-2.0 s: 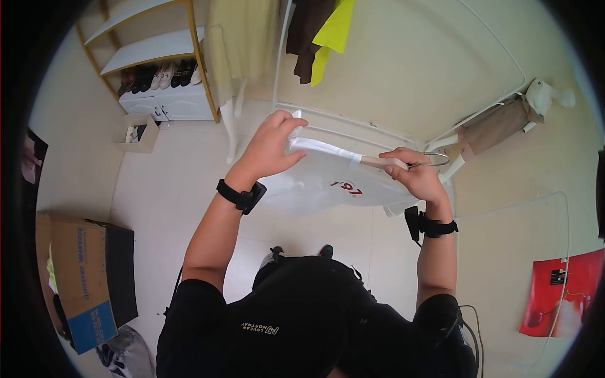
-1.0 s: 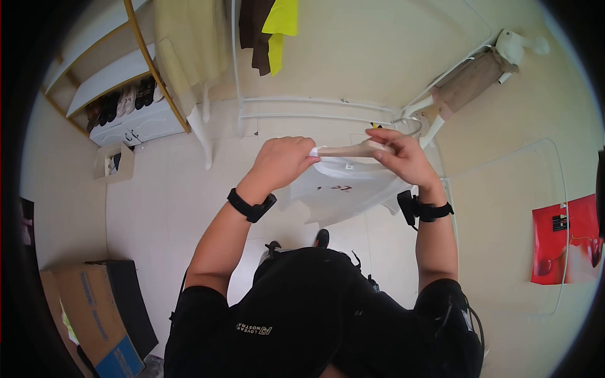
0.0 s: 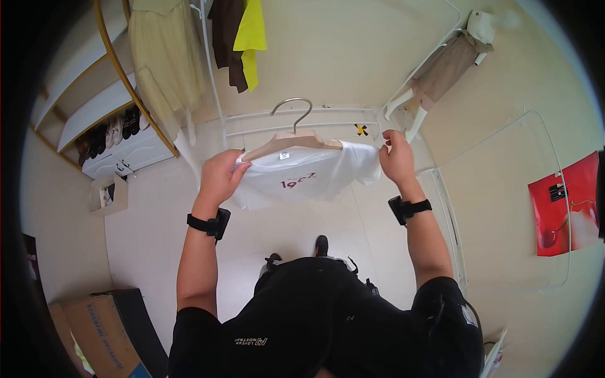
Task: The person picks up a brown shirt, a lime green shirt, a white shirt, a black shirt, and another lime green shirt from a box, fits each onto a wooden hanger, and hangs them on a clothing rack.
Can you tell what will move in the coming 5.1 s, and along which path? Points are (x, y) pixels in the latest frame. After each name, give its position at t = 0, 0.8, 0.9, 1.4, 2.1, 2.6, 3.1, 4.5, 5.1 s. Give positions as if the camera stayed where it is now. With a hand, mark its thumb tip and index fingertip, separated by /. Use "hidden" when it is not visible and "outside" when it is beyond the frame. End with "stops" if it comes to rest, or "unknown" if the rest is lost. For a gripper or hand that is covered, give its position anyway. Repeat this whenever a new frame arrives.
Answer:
white 1997 T-shirt: (299, 181) (285, 198) (287, 198) (292, 208) (287, 190) (306, 177) (320, 171) (279, 81) (251, 10)
wooden hanger: (294, 141) (304, 156) (305, 158) (304, 163) (303, 142) (325, 121) (329, 123) (278, 32) outside
left hand: (248, 163)/(242, 156) (253, 175)/(246, 170) (253, 175)/(246, 170) (256, 184)/(251, 178) (254, 162)/(245, 158) (221, 170)/(218, 165) (288, 156)/(280, 150) (259, 56)/(252, 57) outside
right hand: (384, 143)/(385, 138) (336, 191)/(335, 191) (340, 186)/(339, 187) (345, 184)/(342, 171) (335, 163)/(335, 150) (351, 142)/(353, 134) (359, 137)/(357, 129) (321, 16)/(315, 12) (326, 66)/(326, 67)

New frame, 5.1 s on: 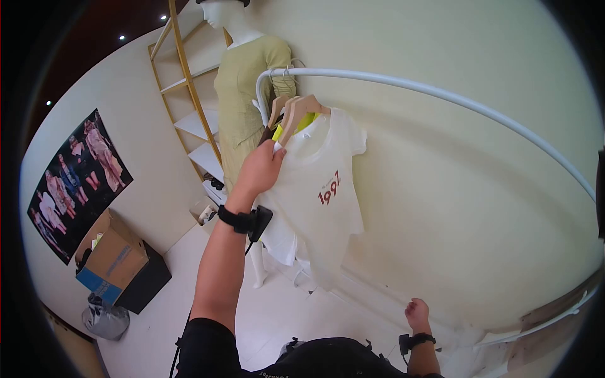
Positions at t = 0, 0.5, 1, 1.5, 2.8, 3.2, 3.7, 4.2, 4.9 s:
white 1997 T-shirt: (320, 197) (315, 183) (311, 192) stops
lime green PALM T-shirt: hidden hidden hidden (96, 241) (96, 241) (96, 241) (97, 243) (68, 246) (80, 297)
left hand: (283, 151)/(275, 153) (286, 182)/(274, 167) outside outside (155, 358)/(159, 360) (125, 334)/(127, 335) (131, 336)/(132, 338) (65, 264)/(65, 263) (66, 291)/(66, 293)
right hand: (413, 299)/(414, 300) (406, 300)/(405, 301) (366, 316)/(366, 317) (283, 316)/(287, 318) (137, 281)/(139, 281) (106, 251)/(107, 251) (95, 240)/(95, 235) (66, 245)/(66, 246) (84, 292)/(85, 295)

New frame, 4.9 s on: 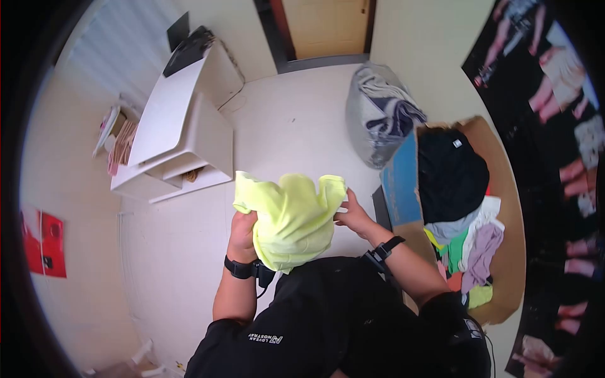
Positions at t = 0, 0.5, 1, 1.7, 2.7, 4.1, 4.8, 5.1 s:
lime green PALM T-shirt: (291, 219) (189, 180) (163, 193) (141, 190) (124, 207) (107, 221) (99, 218) (99, 217)
left hand: (258, 206)/(267, 190) (203, 216)/(190, 211) (167, 195)/(164, 188) (115, 224)/(117, 221) (114, 240)/(114, 242) (97, 232)/(99, 232) (88, 228)/(88, 229) (85, 230)/(84, 231)
right hand: (330, 213)/(335, 193) (196, 167)/(191, 158) (168, 194)/(158, 188) (134, 152)/(133, 156) (105, 183)/(106, 186) (110, 201)/(110, 203) (126, 147)/(128, 146) (137, 142)/(139, 142)

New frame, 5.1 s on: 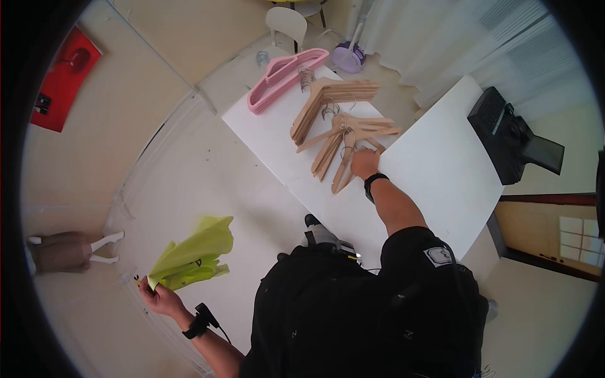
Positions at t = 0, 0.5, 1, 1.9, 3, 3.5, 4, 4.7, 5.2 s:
lime green PALM T-shirt: (192, 256) (212, 252) (202, 261) (178, 284) (190, 287) (194, 281) (216, 279) (188, 321) (179, 340)
wooden hanger: (353, 142) (349, 150) (345, 142) (153, 243) (200, 250) (209, 244) (211, 243) (181, 296) (162, 327)
left hand: (150, 281)/(145, 277) (159, 284)/(153, 276) (163, 281)/(159, 271) (145, 286)/(141, 279) (134, 289)/(131, 286) (150, 288)/(148, 287) (185, 284)/(167, 270) (164, 333)/(162, 329) (172, 340)/(164, 337)
right hand: (357, 161)/(358, 160) (349, 144)/(353, 144) (345, 135)/(349, 136) (147, 243)/(143, 236) (193, 255)/(195, 251) (208, 250)/(206, 247) (211, 251)/(211, 246) (182, 302)/(183, 298) (163, 332)/(164, 328)

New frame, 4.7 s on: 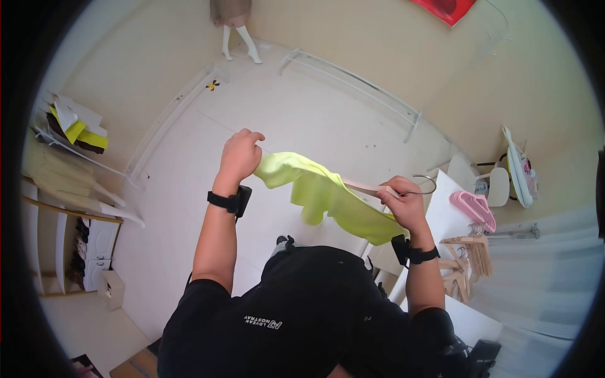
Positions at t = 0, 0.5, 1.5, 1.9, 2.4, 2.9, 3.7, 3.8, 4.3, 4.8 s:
lime green PALM T-shirt: (326, 194) (291, 183) (256, 122) (234, 95) (187, 105) (173, 103) (153, 82) (150, 80) (134, 80) (133, 93)
wooden hanger: (386, 192) (275, 142) (259, 75) (223, 44) (162, 45) (151, 46) (143, 36) (140, 33) (123, 35) (106, 59)
left hand: (260, 145)/(262, 140) (251, 157)/(252, 143) (235, 70)/(227, 70) (226, 83)/(219, 83) (127, 90)/(128, 92) (110, 99)/(109, 100) (107, 73)/(107, 77) (108, 78)/(109, 82) (94, 82)/(88, 86) (90, 83)/(88, 87)
right hand: (379, 194)/(379, 193) (282, 149)/(287, 150) (251, 62)/(243, 61) (218, 35)/(216, 38) (153, 43)/(158, 42) (145, 43)/(149, 41) (136, 33)/(139, 32) (132, 31)/(135, 30) (115, 35)/(118, 34) (105, 42)/(103, 43)

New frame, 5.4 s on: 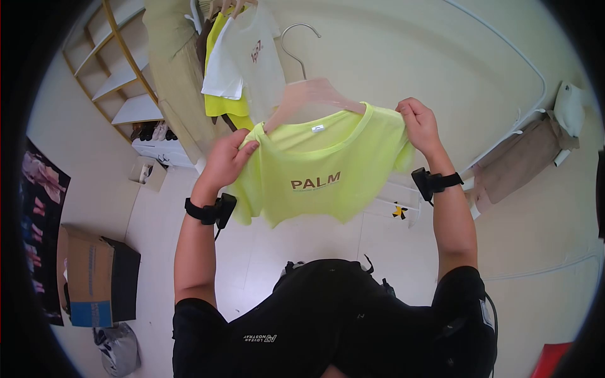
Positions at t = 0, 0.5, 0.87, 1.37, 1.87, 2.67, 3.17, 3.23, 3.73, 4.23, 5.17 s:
lime green PALM T-shirt: (317, 177) (324, 176) (331, 175) (343, 152) (300, 67) (259, 58) (259, 64) (259, 64) (259, 64) (259, 64) hidden
wooden hanger: (307, 92) (335, 101) (345, 102) (321, 53) outside (245, 1) (245, 1) (245, 1) hidden hidden hidden
left hand: (256, 139)/(251, 141) (260, 152)/(264, 154) (292, 156)/(286, 156) (301, 107)/(289, 114) (261, 13)/(246, 24) (232, 83)/(219, 75) (321, 304)/(312, 302) (320, 304)/(312, 303) (252, 332)/(253, 331) (248, 346)/(252, 346) (146, 329)/(150, 329)
right hand: (401, 105)/(397, 112) (393, 109)/(400, 123) (406, 110)/(409, 124) (422, 168)/(418, 172) (400, 255)/(399, 261) (397, 215)/(397, 218) (385, 204)/(387, 206) (380, 205)/(383, 208) (265, 220)/(270, 219) (257, 222)/(262, 220) (94, 245)/(95, 245)

